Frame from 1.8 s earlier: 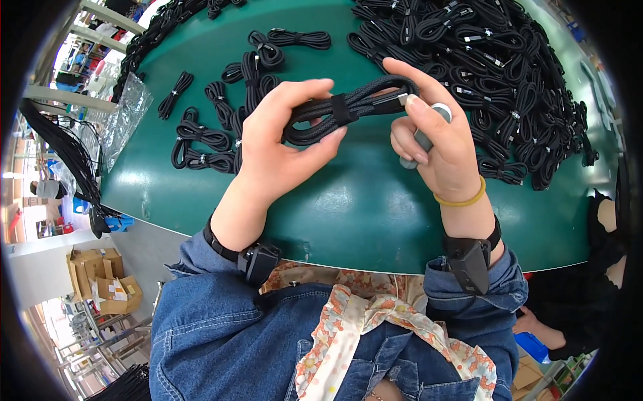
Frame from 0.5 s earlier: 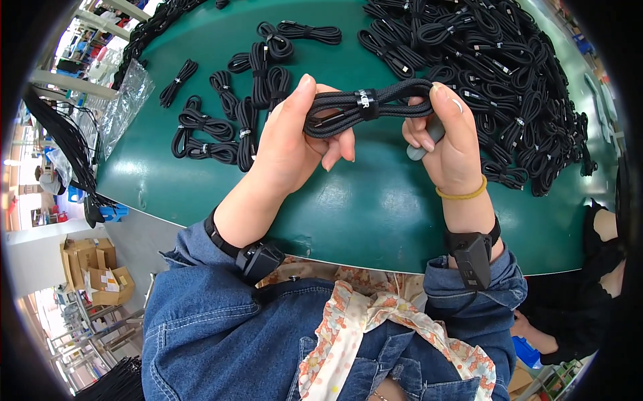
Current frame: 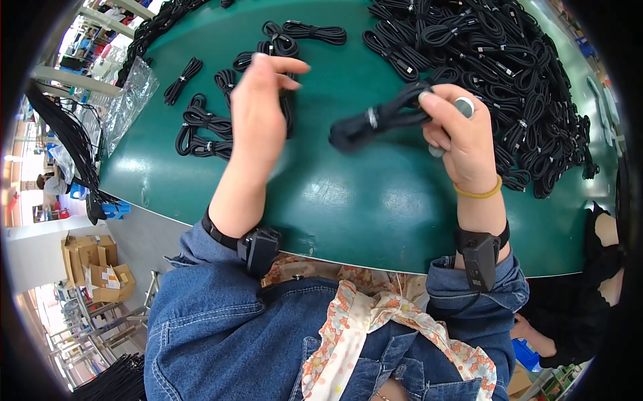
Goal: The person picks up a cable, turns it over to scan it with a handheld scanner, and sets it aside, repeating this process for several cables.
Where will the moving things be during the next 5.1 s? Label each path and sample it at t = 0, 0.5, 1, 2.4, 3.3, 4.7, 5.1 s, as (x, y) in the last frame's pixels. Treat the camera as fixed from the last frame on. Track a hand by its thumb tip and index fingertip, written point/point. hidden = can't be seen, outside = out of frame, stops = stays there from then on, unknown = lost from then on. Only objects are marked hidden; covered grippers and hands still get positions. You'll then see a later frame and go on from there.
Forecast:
small grey handheld tool: (450, 126) (477, 121) (428, 139) (437, 136) (448, 130) (439, 133) (438, 133)
coiled black cable: (286, 108) (285, 93) (373, 118) (360, 105) hidden hidden hidden
coiled black cable: (265, 50) (265, 50) (265, 50) (265, 50) (281, 66) (370, 102) (370, 100)
left hand: (260, 56)/(299, 71) (301, 104)/(270, 80) (345, 139)/(349, 92) (317, 84)/(342, 111) (280, 79)/(269, 67) (358, 128)/(336, 77) (353, 124)/(339, 82)
right hand: (429, 96)/(418, 103) (505, 79)/(476, 58) (409, 98)/(393, 91) (423, 100)/(400, 103) (444, 90)/(415, 73) (426, 103)/(404, 79) (423, 96)/(403, 86)

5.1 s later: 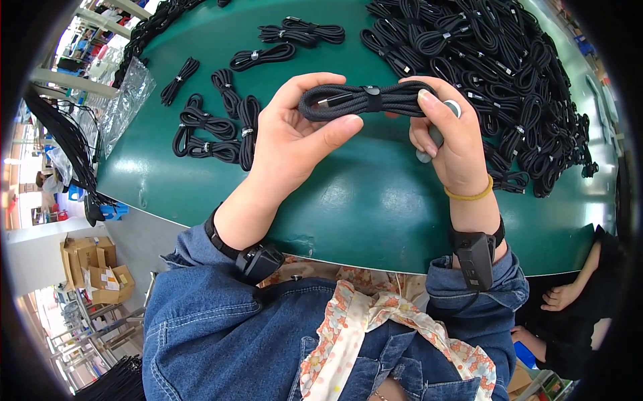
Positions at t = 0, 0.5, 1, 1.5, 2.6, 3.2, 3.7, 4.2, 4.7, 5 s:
small grey handheld tool: (438, 132) (456, 130) (447, 127) (420, 126) (441, 132) (441, 134) (440, 131) (462, 126) (420, 128) (438, 132)
coiled black cable: (370, 99) (415, 35) hidden hidden hidden hidden hidden hidden hidden hidden
coiled black cable: (261, 55) (264, 55) (319, 100) (364, 119) (381, 102) (378, 103) (377, 144) hidden hidden hidden
coiled black cable: (248, 131) (248, 131) (248, 131) (248, 131) (248, 131) (248, 131) (262, 128) (270, 126) (351, 123) (363, 103)
left hand: (353, 123)/(338, 81) (286, 72)/(269, 44) (325, 105)/(327, 94) (297, 98)/(307, 82) (330, 114)/(326, 74) (331, 98)/(342, 102) (316, 83)/(310, 97) (280, 121)/(264, 89) (342, 141)/(355, 84) (339, 127)/(328, 65)
right hand: (423, 94)/(403, 84) (444, 92)/(424, 78) (436, 87)/(425, 71) (394, 103)/(382, 90) (453, 86)/(417, 78) (447, 84)/(411, 87) (414, 104)/(404, 115) (481, 81)/(465, 58) (390, 118)/(379, 98) (430, 95)/(407, 79)

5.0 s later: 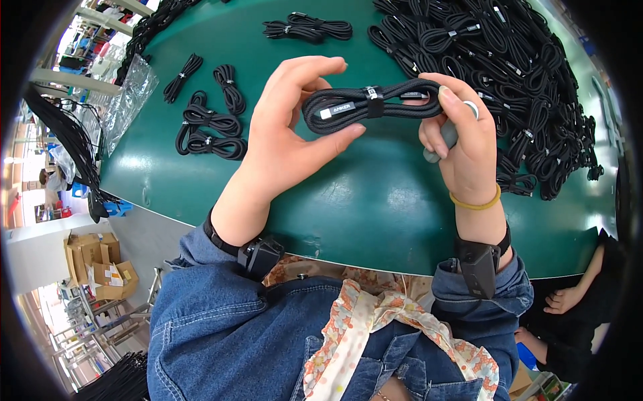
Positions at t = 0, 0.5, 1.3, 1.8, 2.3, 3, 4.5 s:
small grey handheld tool: (449, 133) (450, 133) (445, 137) (458, 131) (444, 112) (457, 137) (448, 139)
coiled black cable: (373, 102) (371, 100) (370, 119) (388, 126) hidden hidden hidden
coiled black cable: (229, 87) (229, 87) (229, 87) (223, 78) (388, 109) (387, 114) (383, 124)
left hand: (348, 126)/(337, 62) (353, 129)/(342, 69) (334, 84)/(356, 124) (258, 78)/(229, 68) (348, 125)/(370, 102) (352, 126)/(342, 102) (335, 92)/(355, 140)
right hand: (442, 95)/(418, 78) (448, 91)/(421, 74) (442, 92)/(415, 94) (438, 109)/(413, 109) (428, 85)/(410, 79) (452, 114)/(422, 83) (439, 78)/(429, 117)

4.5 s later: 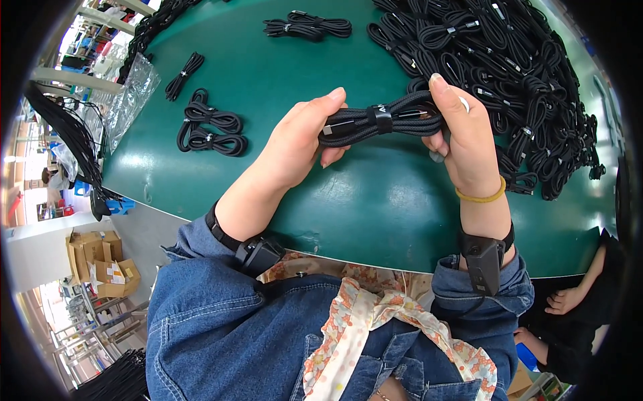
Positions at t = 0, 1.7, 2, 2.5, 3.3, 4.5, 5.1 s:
small grey handheld tool: (447, 135) (496, 114) (453, 126) (444, 129) (439, 132) (442, 128) (452, 128)
coiled black cable: (213, 117) (214, 122) (279, 78) (369, 102) (352, 98) (369, 148) hidden
coiled black cable: (216, 141) (216, 141) (216, 141) (216, 141) (216, 141) hidden (333, 113)
left hand: (334, 88)/(354, 137) (209, 120)/(215, 103) (275, 96)/(273, 77) (355, 135)/(350, 67) (345, 123)/(336, 70) (250, 124)/(254, 96) (304, 141)/(304, 88)
right hand: (437, 74)/(428, 113) (496, 69)/(471, 57) (445, 81)/(417, 70) (418, 113)/(396, 86) (411, 138)/(402, 72) (411, 111)/(398, 117) (458, 74)/(420, 66)

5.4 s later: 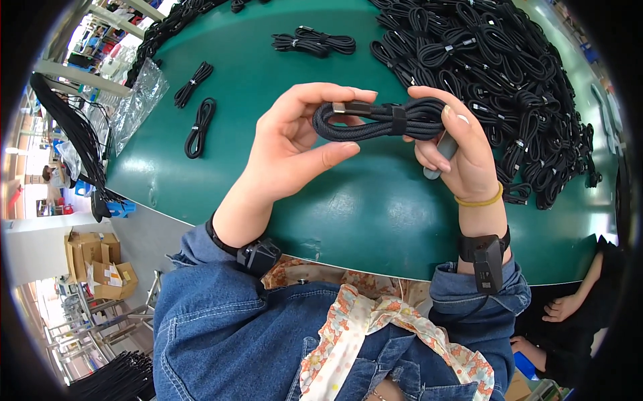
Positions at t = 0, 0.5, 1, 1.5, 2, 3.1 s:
small grey handheld tool: (445, 148) (443, 146) (440, 147) (442, 142) (478, 131) (445, 143)
coiled black cable: (387, 119) (378, 116) (375, 125) (373, 138) hidden hidden
coiled black cable: (200, 127) (200, 127) (200, 127) (200, 127) (205, 125) (381, 114)
left hand: (353, 150)/(349, 92) (350, 150)/(346, 94) (323, 101)/(354, 122) (333, 109)/(344, 123) (222, 132)/(203, 115) (369, 150)/(356, 86)
right hand: (445, 108)/(409, 89) (439, 114)/(408, 93) (445, 107)/(405, 110) (412, 122)/(399, 123) (508, 89)/(475, 67) (451, 98)/(414, 89)

